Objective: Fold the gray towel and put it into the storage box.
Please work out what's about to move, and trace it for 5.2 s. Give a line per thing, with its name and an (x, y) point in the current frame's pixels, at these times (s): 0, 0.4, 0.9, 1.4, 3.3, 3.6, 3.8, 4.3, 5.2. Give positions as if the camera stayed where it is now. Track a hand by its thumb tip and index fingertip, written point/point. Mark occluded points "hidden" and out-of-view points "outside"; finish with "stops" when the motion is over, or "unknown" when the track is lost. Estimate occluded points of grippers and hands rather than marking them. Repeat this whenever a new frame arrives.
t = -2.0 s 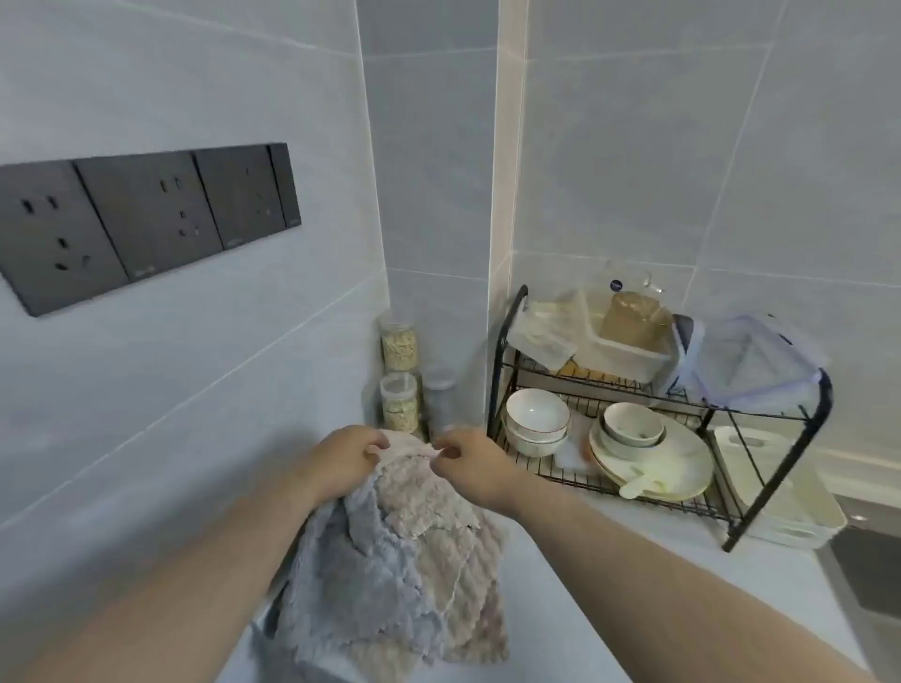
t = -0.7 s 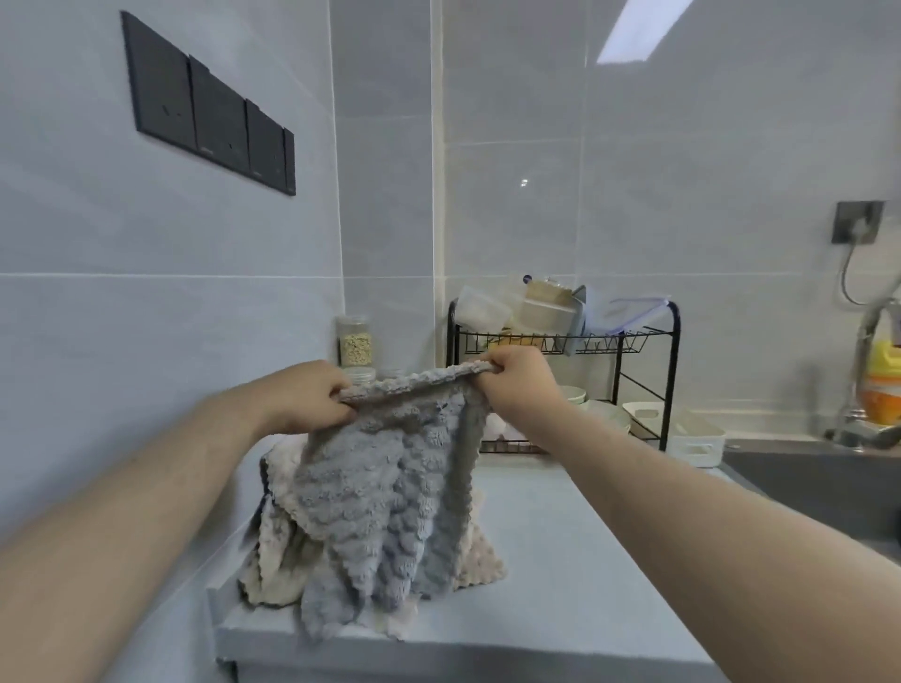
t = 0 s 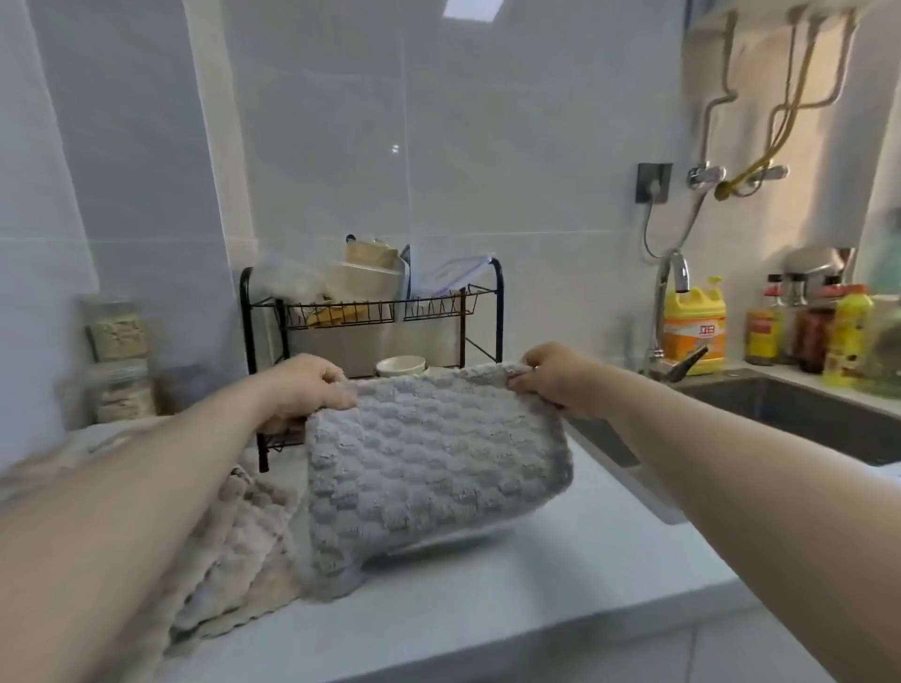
gray towel: (429, 458) (437, 529) (431, 512) (433, 513) (444, 534) (441, 534) (454, 533) (488, 508) (447, 530)
left hand: (359, 402)/(349, 405) (411, 538)/(403, 490) (407, 534)/(393, 489) (347, 480)/(353, 474) (340, 526)/(333, 540) (350, 521)/(336, 527) (419, 527)/(406, 498) (444, 501)/(426, 477) (379, 558)/(375, 526)
right hand: (509, 386)/(518, 390) (474, 500)/(472, 462) (459, 514)/(470, 481) (494, 456)/(496, 460) (540, 493)/(544, 503) (529, 495)/(538, 500) (538, 511)/(537, 510) (548, 442)/(544, 446) (476, 452)/(458, 451)

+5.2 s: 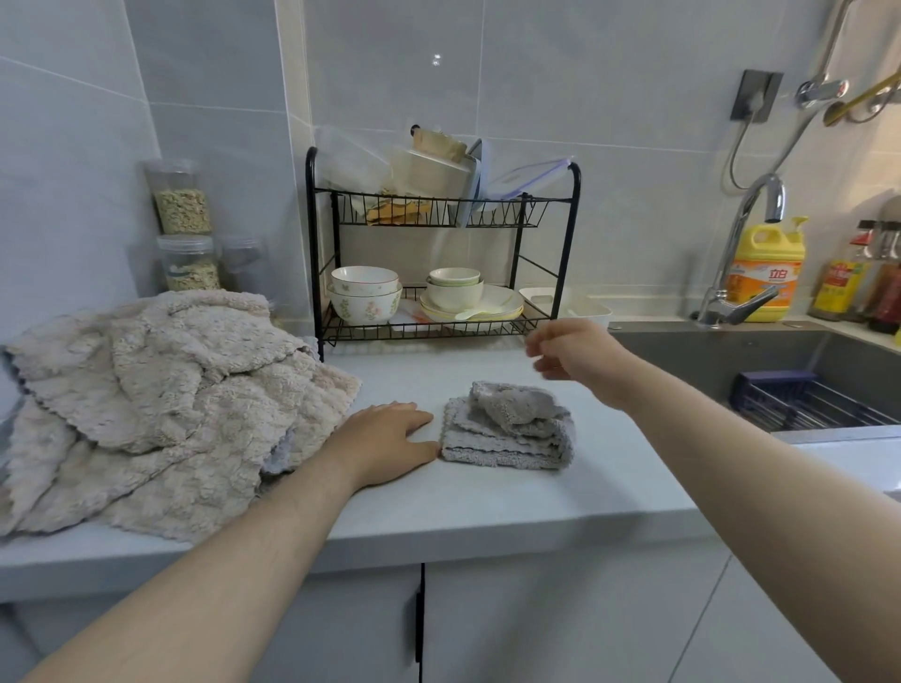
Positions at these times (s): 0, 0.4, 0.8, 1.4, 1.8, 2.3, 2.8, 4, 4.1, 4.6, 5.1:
gray towel: (507, 425) (473, 424) (494, 424) (488, 399) (493, 404) (493, 412) (484, 416) (544, 240) (592, 186) outside hidden
left hand: (442, 441)/(435, 416) (443, 434)/(431, 411) (440, 442)/(460, 427) (460, 384)/(468, 388) (459, 413)/(473, 382) (472, 412)/(465, 375) (457, 435)/(458, 400) (513, 233)/(513, 219) (557, 175)/(557, 164) outside unknown
right hand: (544, 354)/(526, 352) (498, 420)/(502, 441) (526, 428)/(545, 435) (500, 403)/(504, 403) (524, 417)/(510, 382) (516, 394)/(522, 368) (516, 442)/(512, 405) (579, 249)/(573, 236) (635, 189)/(629, 172) outside unknown

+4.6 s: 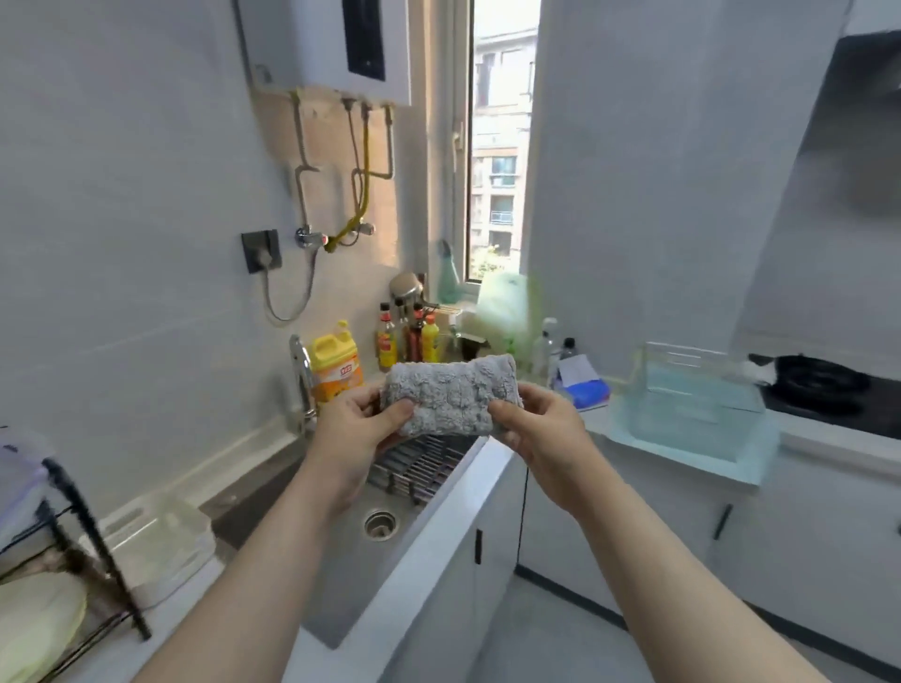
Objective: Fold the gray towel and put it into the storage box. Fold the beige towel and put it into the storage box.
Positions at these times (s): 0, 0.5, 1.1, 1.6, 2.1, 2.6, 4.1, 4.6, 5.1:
gray towel: (450, 397) (692, 331) (698, 298) (702, 316) (664, 389) (646, 399) (640, 401) (640, 401) hidden
left hand: (413, 405)/(414, 385) (656, 335)/(659, 320) (673, 305)/(674, 293) (689, 324)/(683, 316) (637, 348)/(641, 346) (637, 361)/(646, 358) (642, 291)/(638, 295) (662, 305)/(632, 300) (628, 448)/(559, 459)
right hand: (487, 408)/(485, 388) (732, 342)/(727, 326) (724, 300)/(720, 290) (721, 318)/(713, 314) (675, 379)/(670, 375) (662, 382)/(657, 393) (698, 307)/(690, 306) (679, 302)/(661, 298) (618, 391)/(568, 383)

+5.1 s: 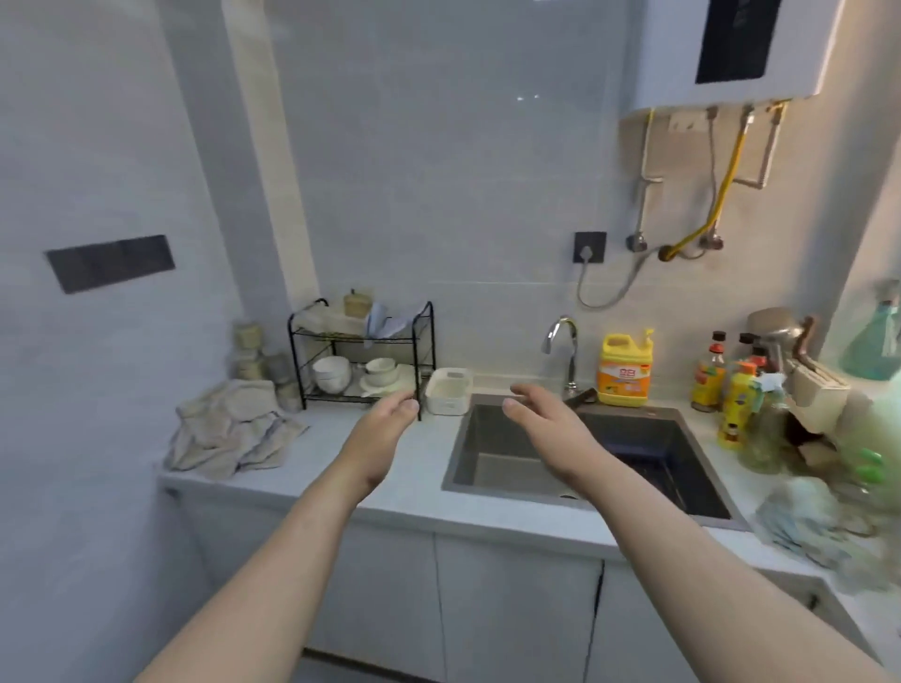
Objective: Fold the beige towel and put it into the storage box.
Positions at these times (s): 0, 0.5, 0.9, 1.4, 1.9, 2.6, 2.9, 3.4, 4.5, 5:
beige towel: (242, 415) (242, 415) (242, 415) (246, 412) (257, 420) (313, 386) (345, 371) (348, 449) (357, 460) (331, 463)
left hand: (421, 398)/(419, 389) (203, 391)/(219, 385) (223, 384)/(230, 386) (257, 406)/(254, 394) (261, 387)/(255, 395) (294, 369)/(296, 364) (325, 346)/(327, 353) (311, 461)/(305, 459) (329, 415)/(327, 413) (293, 434)/(292, 436)
right hand: (503, 397)/(506, 381) (306, 392)/(313, 383) (312, 385)/(318, 383) (318, 424)/(328, 421) (309, 433)/(325, 444) (348, 365)/(340, 361) (375, 348)/(371, 348) (360, 469)/(364, 471) (394, 424)/(394, 420) (369, 448)/(365, 449)

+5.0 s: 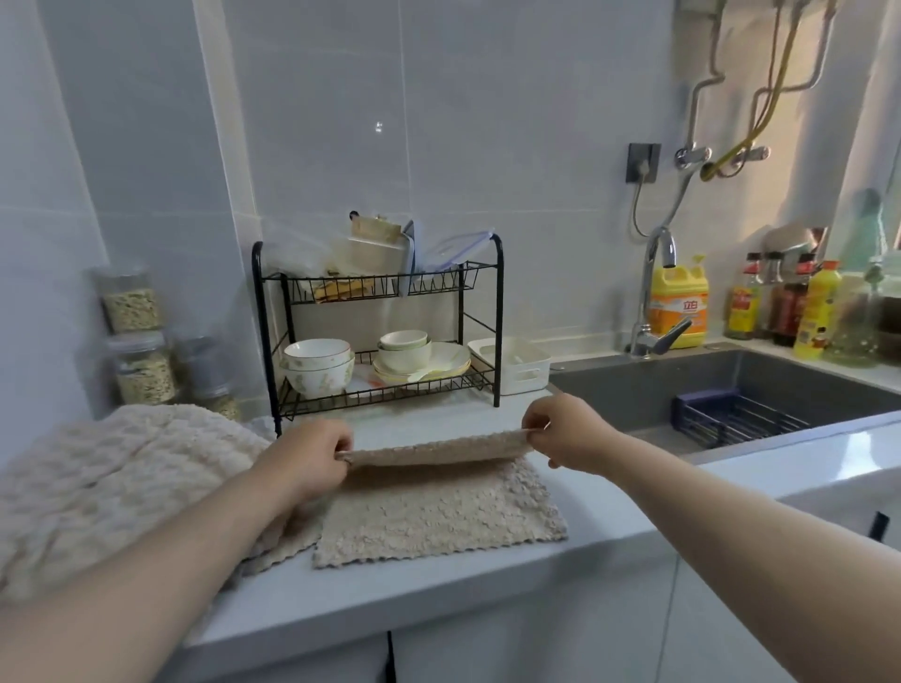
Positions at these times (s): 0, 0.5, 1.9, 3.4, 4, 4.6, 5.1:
beige towel: (436, 496) (444, 513) (519, 481) (477, 488) (495, 453) (500, 463) (495, 466)
left hand: (337, 460)/(341, 461) (339, 551)/(339, 552) (435, 508)/(425, 473) (479, 463)/(459, 419) (473, 451)/(473, 443) (452, 451)/(465, 448) (477, 492)/(470, 441)
right hand: (538, 431)/(527, 436) (564, 535)/(555, 532) (581, 411)/(578, 411) (510, 480)/(527, 485) (523, 458)/(526, 459) (541, 455)/(526, 455) (528, 482)/(529, 430)

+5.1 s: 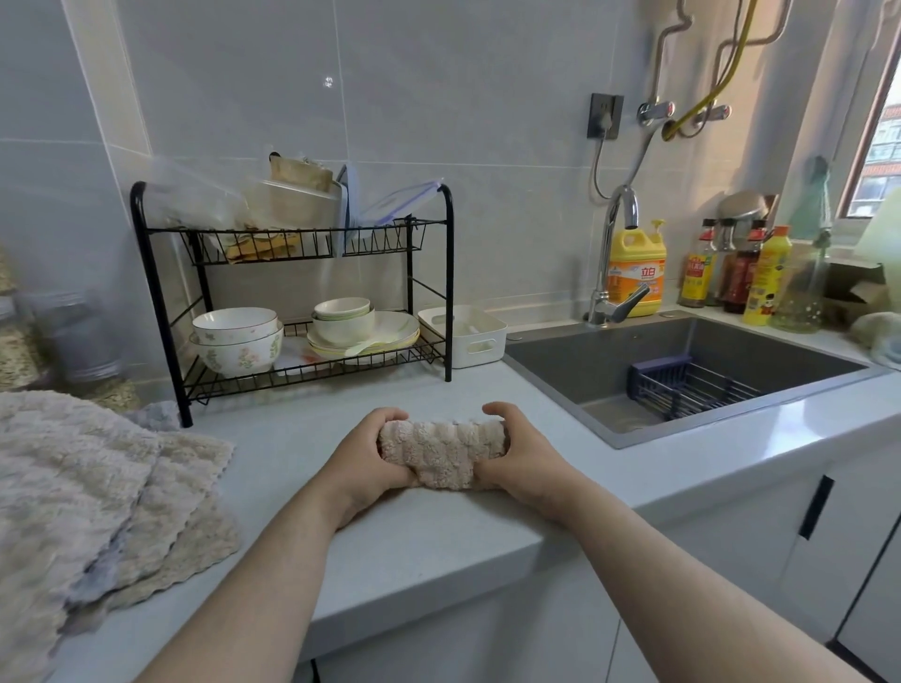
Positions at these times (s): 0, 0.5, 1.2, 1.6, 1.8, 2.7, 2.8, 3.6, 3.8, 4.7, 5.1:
beige towel: (442, 451) (446, 427) (445, 432) (456, 277) (541, 162) outside outside outside outside outside outside
left hand: (420, 483)/(414, 423) (412, 444)/(408, 418) (408, 444)/(400, 423) (423, 279)/(421, 266) (500, 174)/(501, 162) outside outside outside outside outside outside
right hand: (479, 468)/(481, 408) (493, 436)/(488, 425) (488, 432)/(481, 418) (493, 289)/(489, 286) (586, 170)/(582, 155) outside outside outside outside outside outside

